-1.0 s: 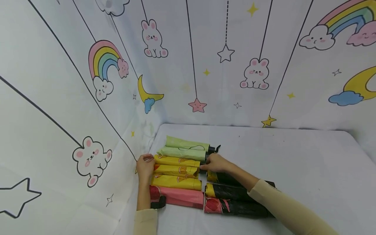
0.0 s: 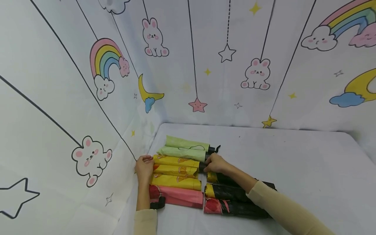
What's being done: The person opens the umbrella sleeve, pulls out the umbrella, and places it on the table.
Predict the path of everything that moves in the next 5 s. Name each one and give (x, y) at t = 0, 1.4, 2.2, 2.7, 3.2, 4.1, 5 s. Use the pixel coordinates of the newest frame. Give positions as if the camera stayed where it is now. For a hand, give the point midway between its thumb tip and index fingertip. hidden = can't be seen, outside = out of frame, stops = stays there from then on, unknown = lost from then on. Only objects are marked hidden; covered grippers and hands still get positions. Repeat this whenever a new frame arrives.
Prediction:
black folded umbrella with yellow tip: (201, 167) (198, 160) (198, 158) (198, 157) (200, 156) (205, 154) (212, 156)
right hand: (205, 168) (198, 158) (199, 156) (201, 155) (206, 154) (219, 150) (230, 152)

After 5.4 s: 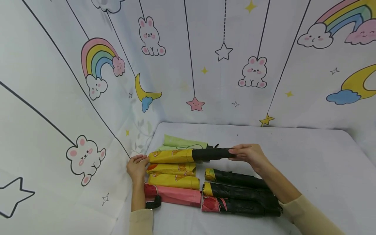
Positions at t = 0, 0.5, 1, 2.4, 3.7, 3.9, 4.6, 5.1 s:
black folded umbrella with yellow tip: (211, 154) (214, 153) (219, 155) (241, 167) (228, 172) stops
left hand: (146, 157) (146, 157) (146, 157) (145, 158) (152, 148) (153, 146) stops
right hand: (232, 151) (238, 151) (247, 153) (266, 164) (252, 158) (244, 156) (220, 153) (210, 155)

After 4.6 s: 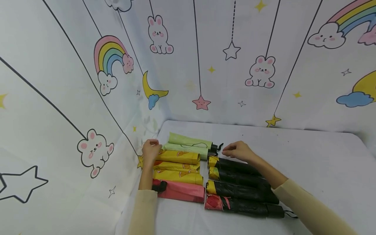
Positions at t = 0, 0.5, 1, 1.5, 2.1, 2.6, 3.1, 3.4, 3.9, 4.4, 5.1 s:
black folded umbrella with red tip: (212, 153) (210, 154) (210, 153) (210, 153) (209, 152) (206, 149) (204, 149) (205, 148) (206, 147) (208, 147) (211, 147)
right hand: (224, 153) (215, 154) (216, 157) (215, 156) (212, 152) (210, 147) (208, 148) (209, 146) (210, 146) (213, 146) (220, 145)

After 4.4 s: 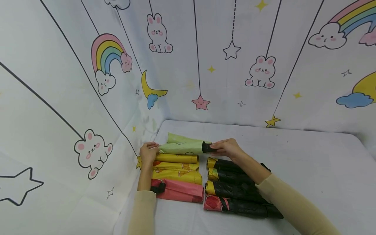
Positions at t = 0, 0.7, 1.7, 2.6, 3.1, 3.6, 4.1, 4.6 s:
black folded umbrella with red tip: (207, 148) (211, 147) (215, 149) (220, 149) (224, 149) (227, 149) (232, 151) (238, 154)
right hand: (213, 146) (220, 145) (227, 147) (238, 147) (245, 148) (252, 149) (261, 151) (268, 154)

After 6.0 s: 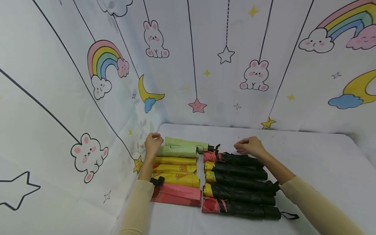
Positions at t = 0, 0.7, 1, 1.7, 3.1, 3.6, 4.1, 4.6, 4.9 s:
light green umbrella sleeve: (186, 144) (186, 144) (187, 144) (186, 145) (182, 143) (181, 142) stops
black folded umbrella with yellow tip: (211, 148) (211, 148) (210, 148) (210, 148) (205, 143) (206, 140) (207, 139) (209, 139) (210, 139)
right hand: (238, 145) (219, 146) (215, 148) (211, 149) (209, 140) (211, 139) (215, 137) (219, 137) (222, 136)

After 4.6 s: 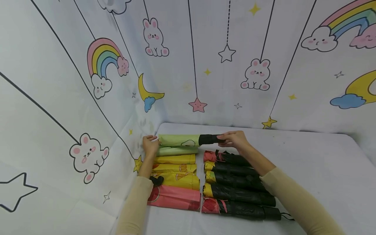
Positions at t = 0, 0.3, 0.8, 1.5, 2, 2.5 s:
black folded umbrella with yellow tip: (209, 139) (211, 138) (214, 138) (219, 138) (224, 140) (232, 144)
right hand: (219, 137) (222, 136) (231, 136) (241, 136) (248, 139) (256, 144)

